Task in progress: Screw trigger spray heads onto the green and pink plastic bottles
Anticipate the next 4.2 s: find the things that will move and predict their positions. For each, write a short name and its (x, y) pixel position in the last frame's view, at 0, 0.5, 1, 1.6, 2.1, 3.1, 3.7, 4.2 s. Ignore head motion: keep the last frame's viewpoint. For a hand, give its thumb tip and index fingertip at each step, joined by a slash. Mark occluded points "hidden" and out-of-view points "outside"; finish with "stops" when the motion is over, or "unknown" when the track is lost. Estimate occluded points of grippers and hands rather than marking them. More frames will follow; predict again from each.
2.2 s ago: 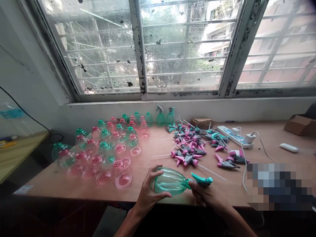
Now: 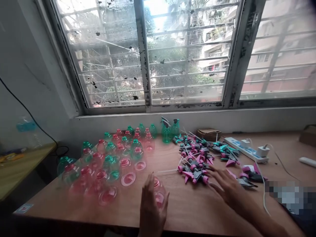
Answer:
translucent pink bottle: (158, 193) (164, 190) (171, 191) (176, 191) (178, 196) (179, 198) (180, 197) (182, 198)
pink and grey trigger spray head: hidden (207, 173) (257, 219) (206, 196) (212, 201) (215, 204) (214, 201) (216, 201)
left hand: (165, 193)/(155, 176) (168, 196)/(159, 178) (169, 199)/(167, 181) (170, 199)/(170, 180) (176, 206)/(168, 181) (177, 219)/(166, 179) (175, 213)/(164, 179) (178, 218)/(165, 180)
right hand: (212, 182)/(204, 171) (209, 181)/(201, 171) (265, 211)/(257, 210) (197, 198)/(196, 205) (199, 201)/(200, 200) (199, 203)/(200, 206) (200, 200)/(200, 212) (200, 200)/(202, 211)

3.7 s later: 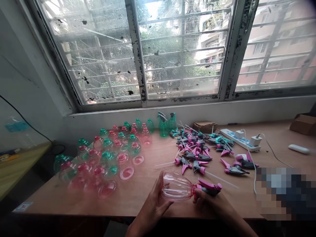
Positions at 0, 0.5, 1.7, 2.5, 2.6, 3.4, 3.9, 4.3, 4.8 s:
left hand: (172, 202)/(161, 171) (175, 206)/(162, 172) (173, 201)/(164, 175) (176, 203)/(165, 174) (173, 201)/(165, 175) (171, 199)/(164, 174) (176, 206)/(165, 175) (174, 204)/(164, 174) (178, 208)/(164, 174)

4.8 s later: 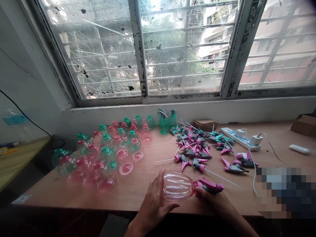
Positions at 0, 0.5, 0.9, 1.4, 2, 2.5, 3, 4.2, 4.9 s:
left hand: (176, 204)/(163, 170) (175, 203)/(163, 170) (176, 204)/(164, 169) (173, 199)/(165, 170) stops

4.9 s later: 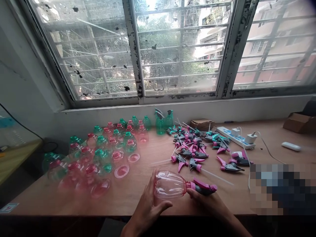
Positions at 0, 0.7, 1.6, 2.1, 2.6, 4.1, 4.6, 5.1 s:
translucent pink bottle: (170, 185) (171, 182) (171, 183) (171, 184) (172, 182) (173, 178) stops
left hand: (169, 200)/(157, 170) (166, 196)/(157, 170) (169, 199)/(157, 170) (170, 198)/(158, 169) (168, 195)/(159, 170) (164, 191)/(161, 175) (166, 192)/(162, 175) (164, 190)/(161, 173)

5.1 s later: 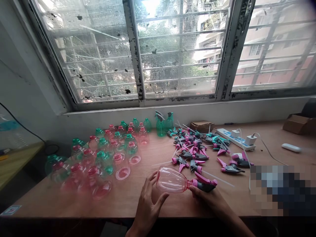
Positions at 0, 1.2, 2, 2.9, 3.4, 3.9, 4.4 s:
left hand: (165, 192)/(161, 175) (165, 192)/(164, 183) (167, 194)/(164, 179) stops
right hand: (190, 185)/(195, 195) (192, 185)/(192, 194) (191, 186)/(192, 194) (191, 184)/(191, 189) (190, 187)/(188, 191) (191, 187)/(188, 189) (192, 185)/(191, 190)

